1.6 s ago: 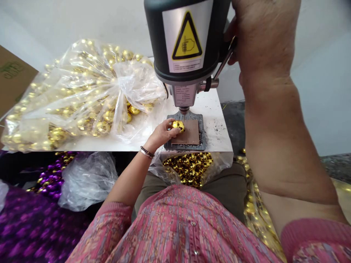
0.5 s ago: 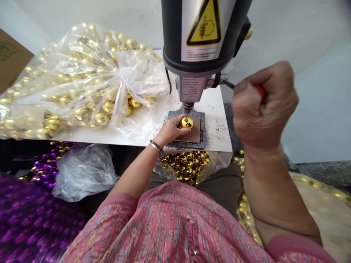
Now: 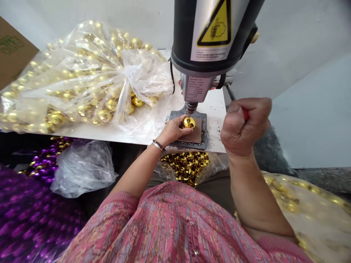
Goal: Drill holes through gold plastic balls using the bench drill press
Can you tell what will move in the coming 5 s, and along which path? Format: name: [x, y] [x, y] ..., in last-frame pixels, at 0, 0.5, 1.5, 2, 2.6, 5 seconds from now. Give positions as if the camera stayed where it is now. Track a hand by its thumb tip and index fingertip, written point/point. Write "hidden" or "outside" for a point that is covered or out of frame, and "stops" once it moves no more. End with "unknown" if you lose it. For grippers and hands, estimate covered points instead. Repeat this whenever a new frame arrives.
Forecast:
drill press feed lever with red grip: [234, 100] [236, 89] [242, 78] [242, 78] [242, 79] [235, 92]
gold plastic ball: hidden hidden hidden [141, 107] [163, 134] [189, 123]
left hand: [191, 130]/[189, 117] [192, 131]/[191, 119] [143, 102]/[141, 90] [144, 113]/[140, 101] [159, 135]/[163, 123] [190, 132]/[191, 119]
right hand: [236, 108]/[228, 108] [254, 86]/[241, 98] [265, 52]/[252, 75] [272, 47]/[251, 75] [251, 53]/[253, 71] [243, 98]/[230, 104]

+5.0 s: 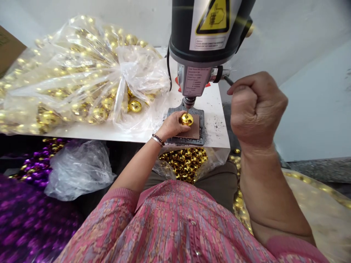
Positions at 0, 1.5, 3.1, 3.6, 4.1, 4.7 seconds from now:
drill press feed lever with red grip: [232, 84] [237, 68] [242, 49] hidden hidden [232, 89]
gold plastic ball: [187, 120] [184, 148] hidden hidden hidden hidden
gold plastic ball: hidden hidden [169, 117] [182, 120] [186, 119] [187, 120]
left hand: [188, 128]/[189, 116] [184, 158]/[189, 139] [172, 117]/[173, 112] [185, 124]/[185, 116] [190, 126]/[188, 115] [189, 127]/[189, 117]
right hand: [240, 89]/[227, 97] [257, 28]/[244, 53] outside/[251, 13] unknown

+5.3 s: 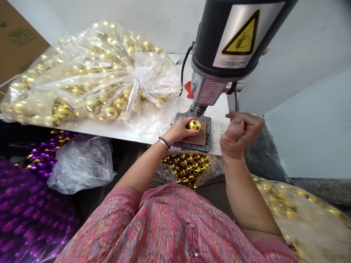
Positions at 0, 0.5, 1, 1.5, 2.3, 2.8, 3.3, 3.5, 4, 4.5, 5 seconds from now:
drill press feed lever with red grip: [237, 108] [256, 82] [255, 84] [253, 86] hidden hidden hidden [257, 90] [244, 102] [236, 108] [254, 83]
gold plastic ball: [194, 126] [190, 149] hidden hidden hidden hidden hidden hidden hidden hidden hidden
gold plastic ball: hidden hidden hidden [149, 110] [184, 125] [191, 126] [193, 126] [193, 126] [194, 126] [194, 126] [190, 153]
left hand: [196, 133]/[195, 123] [192, 157]/[192, 144] unknown
right hand: [239, 120]/[233, 118] [295, 33]/[271, 67] [281, 58]/[267, 76] [274, 62]/[266, 79] unknown

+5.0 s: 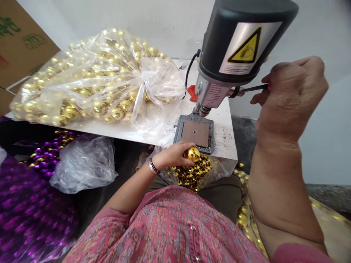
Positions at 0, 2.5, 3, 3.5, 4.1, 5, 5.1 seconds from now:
drill press feed lever with red grip: [257, 88] [257, 98] stops
large clear bag of gold balls: [101, 82] [105, 84] [108, 87] stops
left hand: [193, 164]/[197, 150] [104, 74]/[108, 71] [104, 122]/[102, 120] [165, 119]/[164, 115] [170, 125]/[171, 115] unknown
right hand: [278, 68]/[272, 79] [261, 95]/[260, 98] [259, 96]/[260, 98] [264, 92]/[260, 98] [264, 87]/[257, 98] [261, 95]/[254, 102] [262, 95]/[254, 102]

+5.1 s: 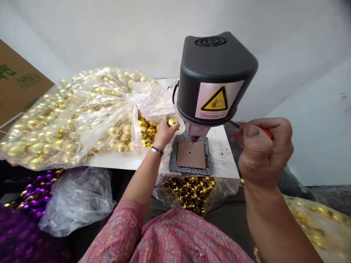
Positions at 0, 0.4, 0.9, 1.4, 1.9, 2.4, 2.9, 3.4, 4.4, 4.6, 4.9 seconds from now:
drill press feed lever with red grip: [241, 128] [239, 126] [238, 118] [235, 102] [236, 101] [238, 104] [238, 132] [233, 133] [239, 120] stops
gold plastic ball: [173, 123] [164, 153] [179, 157] [184, 148] [187, 147] [191, 147] [192, 147] [192, 148] [186, 182] hidden hidden
left hand: [176, 126]/[172, 120] [170, 155]/[162, 146] [179, 154]/[176, 152] [190, 149]/[185, 147] [191, 151]/[187, 143] [193, 155]/[190, 142] [194, 155]/[191, 142] [195, 156]/[192, 141] [187, 181]/[186, 163] [162, 148]/[167, 142] [161, 150]/[157, 142]
right hand: [246, 126]/[241, 129] [248, 125]/[244, 127] [253, 96]/[251, 112] [258, 50]/[254, 73] [251, 42]/[257, 67] [259, 55]/[260, 74] [247, 139]/[235, 140] [240, 146]/[227, 143] [265, 97]/[246, 115] [264, 101]/[247, 116] [265, 106]/[246, 119]

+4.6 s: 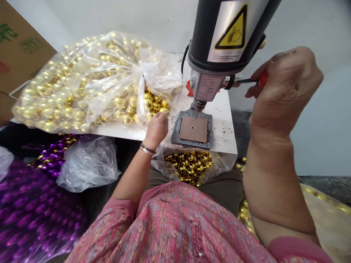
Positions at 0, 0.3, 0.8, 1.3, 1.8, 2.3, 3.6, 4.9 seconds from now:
drill press feed lever with red grip: [247, 80] [248, 81] [247, 83] [248, 80] hidden hidden [239, 97] [254, 71]
gold plastic ball: hidden [161, 119] [168, 123] [179, 120] [187, 123] [194, 123] [195, 124] hidden
left hand: [166, 121]/[171, 117] [164, 125]/[161, 118] [172, 125]/[169, 121] [182, 124]/[179, 116] [190, 128]/[188, 119] [196, 131]/[196, 118] [197, 131]/[197, 121] [181, 115]/[179, 112]
right hand: [282, 52]/[260, 74] [282, 60]/[258, 78] [274, 69]/[261, 81] [274, 50]/[264, 75] unknown

